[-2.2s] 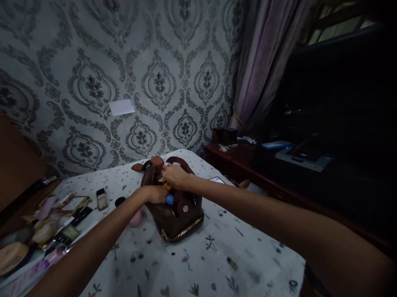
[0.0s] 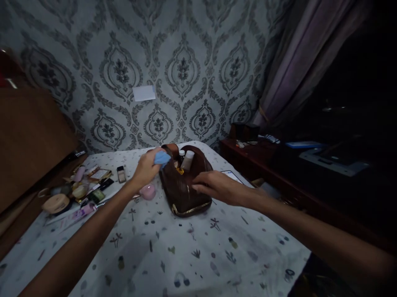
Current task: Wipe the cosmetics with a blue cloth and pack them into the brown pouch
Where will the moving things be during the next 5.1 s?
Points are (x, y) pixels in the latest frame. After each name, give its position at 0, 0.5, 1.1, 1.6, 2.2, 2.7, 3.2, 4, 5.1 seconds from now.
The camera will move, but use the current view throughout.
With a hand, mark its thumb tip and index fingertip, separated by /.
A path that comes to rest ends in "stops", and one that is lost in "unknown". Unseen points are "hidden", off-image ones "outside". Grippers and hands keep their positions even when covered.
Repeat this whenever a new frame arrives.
blue cloth: (162, 158) (133, 205) (138, 211) (137, 206) (98, 193) (107, 196) (103, 195) (143, 199) (136, 199)
round pink jar: (148, 191) (148, 191) (146, 190) (148, 191) (148, 191) (147, 193) (145, 196) (147, 199) (144, 201)
left hand: (159, 162)/(166, 159) (130, 207)/(138, 198) (142, 216)/(142, 199) (134, 210)/(141, 201) (98, 195)/(98, 186) (104, 200)/(110, 189) (101, 196)/(104, 187) (143, 191)/(147, 184) (141, 195)/(142, 195)
right hand: (192, 185)/(192, 188) (174, 185)/(169, 168) (145, 199)/(149, 180) (145, 198)/(149, 182) (146, 199)/(148, 184) (145, 199)/(149, 184) (143, 201)/(145, 191) (142, 204)/(140, 191) (140, 206)/(137, 192)

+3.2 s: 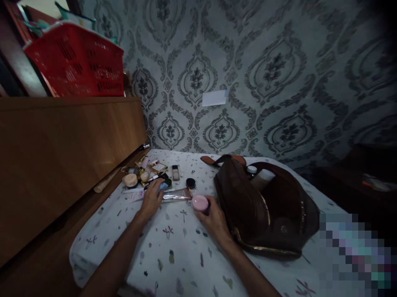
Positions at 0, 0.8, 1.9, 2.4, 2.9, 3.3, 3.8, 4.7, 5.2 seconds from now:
blue cloth: (163, 186) (198, 206) (195, 204) (189, 200) (196, 205) (192, 196) (188, 200) (188, 202) (186, 203)
left hand: (162, 187)/(165, 180) (200, 197)/(204, 191) (201, 202)/(201, 202) (195, 197)/(195, 198) (203, 205)/(202, 204) (196, 193)/(196, 191) (194, 191)/(195, 186) (199, 200)/(199, 191) (195, 192)/(197, 195)
right hand: (198, 208)/(200, 199) (196, 211)/(197, 196) (194, 212)/(193, 196) (195, 210)/(199, 195) (196, 209)/(199, 196) (197, 207)/(198, 195) (205, 197)/(199, 196) (203, 198)/(196, 198) (192, 210)/(195, 192)

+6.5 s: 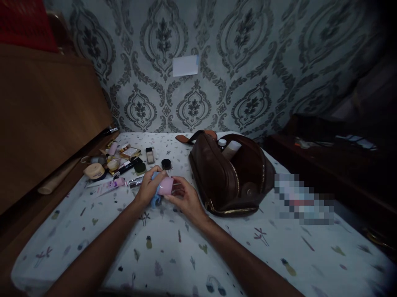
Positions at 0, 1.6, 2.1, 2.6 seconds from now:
blue cloth: (155, 188) (157, 202) (168, 202) (183, 202)
round pink jar: (166, 186) (169, 191) (165, 190) (207, 172)
right hand: (164, 196)/(170, 179) (160, 207)/(169, 173) (161, 204)/(169, 171) (206, 186)/(217, 149)

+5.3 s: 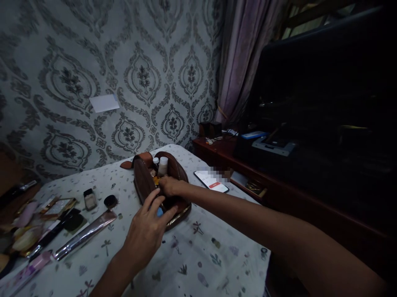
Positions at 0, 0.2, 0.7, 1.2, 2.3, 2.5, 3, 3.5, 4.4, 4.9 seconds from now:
blue cloth: (159, 212) (159, 213) (150, 223) hidden (107, 235) (101, 236) (97, 240) (93, 236) hidden hidden
silver tube: (86, 234) (86, 234) (86, 234) (86, 234) (87, 235) (90, 235) (98, 232) (89, 236) (96, 241) (96, 241)
left hand: (160, 215)/(176, 206) (158, 216)/(174, 205) (152, 224)/(168, 210) (112, 225)/(121, 210) (102, 227)/(107, 214) (99, 221)/(104, 217) (101, 218)/(108, 217) (89, 214)/(98, 213) (46, 212)/(46, 207) unknown
right hand: (155, 190)/(157, 184) (159, 168)/(157, 165) (166, 175)/(159, 174) (141, 212)/(129, 212) (118, 238)/(111, 237) (118, 239)/(110, 237) (115, 241)/(109, 234) (113, 243)/(110, 226) (112, 247)/(105, 246) (117, 250)/(107, 246)

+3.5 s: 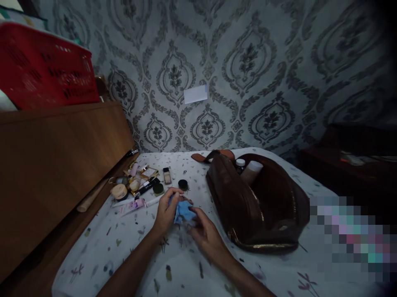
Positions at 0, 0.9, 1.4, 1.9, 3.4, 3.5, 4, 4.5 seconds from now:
blue cloth: (184, 213) hidden hidden (155, 195) stops
silver tube: (177, 210) (176, 218) stops
pale pink tube with silver cap: (134, 169) hidden hidden hidden (161, 174) (161, 175) (167, 176) (173, 175)
left hand: (180, 192)/(183, 194) (145, 174)/(145, 171) unknown
right hand: (189, 226)/(186, 209) (189, 230)/(182, 224) (191, 234)/(184, 226) (191, 230)/(184, 225) (186, 228)/(182, 229) (187, 229)/(182, 230) (189, 235)/(183, 232) (188, 231)/(185, 230)

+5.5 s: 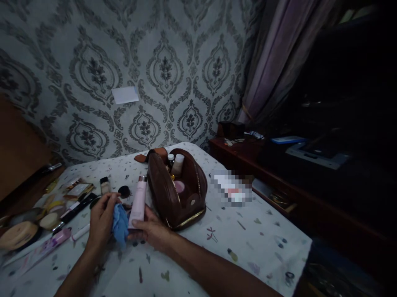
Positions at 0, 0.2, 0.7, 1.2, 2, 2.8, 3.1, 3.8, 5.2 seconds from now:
blue cloth: (120, 224) (110, 211) (133, 206) (118, 210) (122, 207) (116, 197) (118, 198) (126, 207) (129, 210)
pale pink tube with silver cap: (138, 204) (136, 212) (127, 238) (126, 237) (130, 236) (131, 222) (139, 222) (138, 223) (144, 227)
left hand: (118, 193)/(119, 196) (96, 185)/(100, 191) (130, 196)/(133, 198) (124, 200)/(120, 214) (118, 193)/(119, 204) (113, 192)/(114, 196) (121, 198)/(120, 195) (133, 209)/(133, 209) (132, 211)/(133, 206)
right hand: (130, 224)/(130, 206) (126, 229)/(127, 212) (121, 252)/(121, 247) (117, 248)/(122, 241) (125, 223)/(125, 231) (131, 217)/(128, 210) (136, 208)/(131, 211) (138, 208)/(137, 210) (138, 206)/(137, 208)

